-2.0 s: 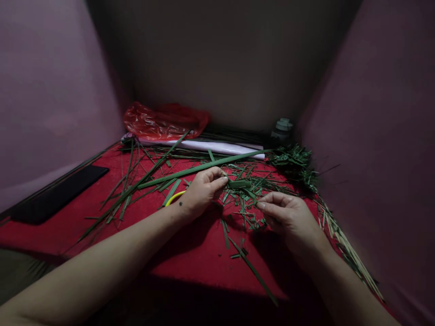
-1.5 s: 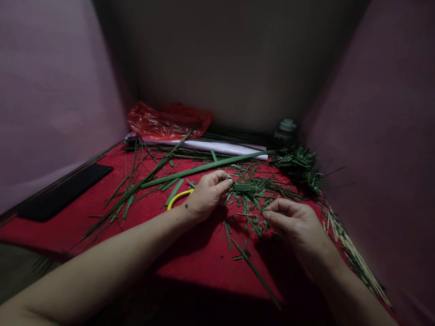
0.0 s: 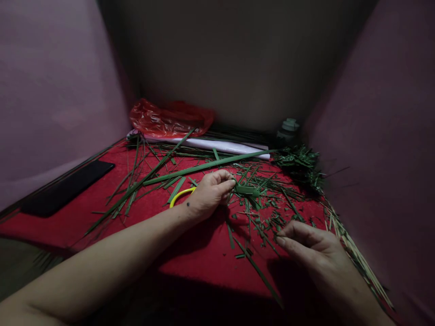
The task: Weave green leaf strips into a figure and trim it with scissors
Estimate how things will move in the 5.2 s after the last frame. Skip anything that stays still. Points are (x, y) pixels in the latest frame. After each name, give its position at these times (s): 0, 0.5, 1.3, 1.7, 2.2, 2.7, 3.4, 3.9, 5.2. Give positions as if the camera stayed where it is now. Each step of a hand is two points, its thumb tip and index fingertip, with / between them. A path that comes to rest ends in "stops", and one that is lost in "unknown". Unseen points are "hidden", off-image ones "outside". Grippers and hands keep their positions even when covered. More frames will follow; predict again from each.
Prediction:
woven green leaf figure: (245, 190) (246, 192) (246, 195) (246, 184) (260, 203) (264, 201) (260, 201) (257, 203) (262, 227)
left hand: (240, 182)/(232, 183) (240, 182)/(231, 184) (241, 185)/(233, 186) (239, 177)/(235, 180) (249, 196)/(251, 197) (253, 200)/(253, 202) (248, 191)/(249, 189) (248, 191)/(249, 185) (256, 217)/(250, 214)
right hand: (277, 237)/(282, 249) (284, 250)/(286, 263) (287, 257)/(292, 274) (275, 234)/(272, 229) (259, 211)/(259, 207) (257, 209)/(253, 202) (280, 226)/(275, 230) (276, 228)/(271, 223) (255, 212)/(250, 209)

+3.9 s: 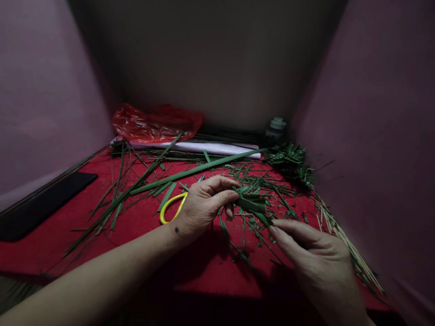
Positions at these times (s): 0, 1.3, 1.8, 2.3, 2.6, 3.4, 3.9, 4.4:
woven green leaf figure: (249, 204) (255, 229) (236, 184) (264, 206) (267, 209) (243, 205) (239, 205) (243, 208)
left hand: (239, 193)/(240, 186) (248, 219)/(242, 217) (230, 183)/(226, 187) (246, 209)/(248, 207) (251, 217)/(248, 214) (232, 192)/(229, 198) (232, 199)/(231, 201) (232, 208)/(232, 209)
right hand: (269, 229)/(264, 223) (247, 214)/(242, 212) (258, 213)/(252, 198) (246, 205)/(245, 191) (250, 208)/(255, 207) (244, 220)/(252, 221) (244, 219)/(249, 220) (243, 220)/(247, 223)

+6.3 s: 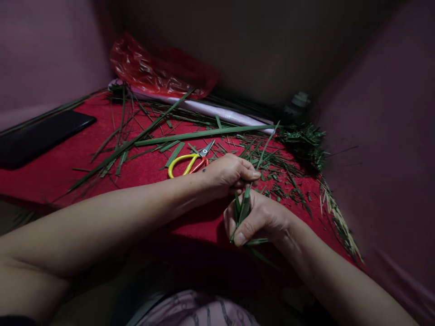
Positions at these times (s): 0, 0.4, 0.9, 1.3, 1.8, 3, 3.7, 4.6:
woven green leaf figure: (242, 210) (265, 166) (261, 142) (261, 143) (262, 145) (261, 146) (264, 147) (265, 149)
left hand: (263, 176)/(254, 182) (251, 148)/(251, 153) (254, 155)/(253, 161) (254, 158)/(251, 169) (257, 165)/(253, 173) (258, 164)/(258, 164) (249, 158)/(251, 162) (248, 149)/(247, 157)
right hand: (239, 244)/(236, 235) (252, 181)/(254, 181) (249, 142)/(252, 151) (253, 145)/(254, 153) (255, 147)/(257, 154) (259, 149)/(253, 143) (261, 148)/(254, 144) (262, 150)/(264, 151)

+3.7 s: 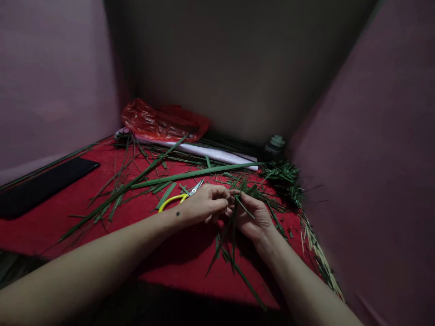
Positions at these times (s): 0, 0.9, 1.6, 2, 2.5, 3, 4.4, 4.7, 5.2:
woven green leaf figure: (242, 193) (242, 195) (248, 202) (244, 203) (243, 197) (246, 193) (244, 196) (243, 196) (239, 194)
left hand: (230, 204)/(232, 207) (228, 196)/(228, 203) (233, 208)/(243, 209) (232, 208)/(242, 211) (229, 192)/(229, 197) (229, 194)/(234, 180) (229, 193)/(228, 194) (227, 186)/(227, 186) (230, 200)/(229, 200)
right hand: (240, 194)/(234, 190) (240, 197)/(242, 197) (249, 210)/(248, 210) (245, 213)/(245, 212) (241, 204)/(240, 200) (236, 197)/(237, 195) (231, 203)/(232, 201) (232, 203)/(233, 198) (231, 202)/(232, 196)

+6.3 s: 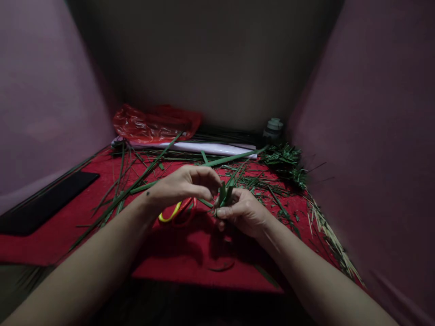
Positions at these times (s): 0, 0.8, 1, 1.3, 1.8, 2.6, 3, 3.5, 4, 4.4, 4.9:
woven green leaf figure: (224, 197) (215, 206) (213, 209) (214, 210) (217, 202) (236, 182) (234, 186) (236, 186) (240, 186) (245, 183) (248, 182)
scissors with yellow and red handles: (179, 208) (179, 208) (179, 208) (179, 208) (179, 208) (179, 208) (179, 208) (179, 208) (189, 198) (184, 200) (193, 219)
left hand: (218, 194)/(222, 188) (218, 174)/(212, 183) (217, 176)/(210, 186) (218, 178)/(208, 187) (217, 173)/(216, 181) (225, 192)/(220, 198) (224, 185)/(216, 194) (227, 196)/(225, 195) (197, 197)/(192, 195) (180, 214)/(179, 209) (190, 235)/(184, 236)
right hand: (220, 216)/(219, 205) (211, 214)/(216, 218) (210, 217)/(216, 220) (212, 220)/(217, 223) (214, 210)/(216, 212) (229, 196)/(234, 186) (226, 201)/(229, 190) (226, 201)/(227, 190) (230, 196)/(233, 189) (234, 191)/(238, 185) (234, 190)/(240, 183)

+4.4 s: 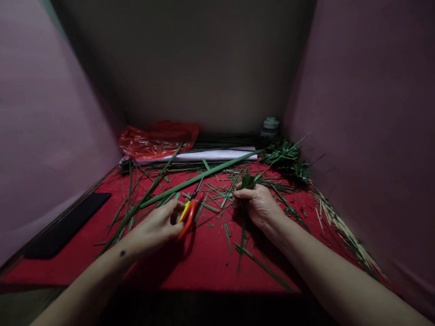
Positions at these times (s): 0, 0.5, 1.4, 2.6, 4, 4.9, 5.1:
woven green leaf figure: (247, 184) (249, 183) (246, 186) (230, 192) stops
scissors with yellow and red handles: (190, 207) (200, 224) (205, 222) (166, 201) stops
left hand: (189, 222)/(187, 217) (200, 240)/(194, 242) (197, 237)/(197, 239) (226, 187)/(229, 187) (221, 186)/(221, 180) (200, 188)/(201, 191) (213, 187)/(214, 186)
right hand: (237, 193)/(240, 187) (237, 193)/(242, 185) (235, 196)/(238, 189) (226, 207)/(224, 174) (227, 195)/(225, 186) stops

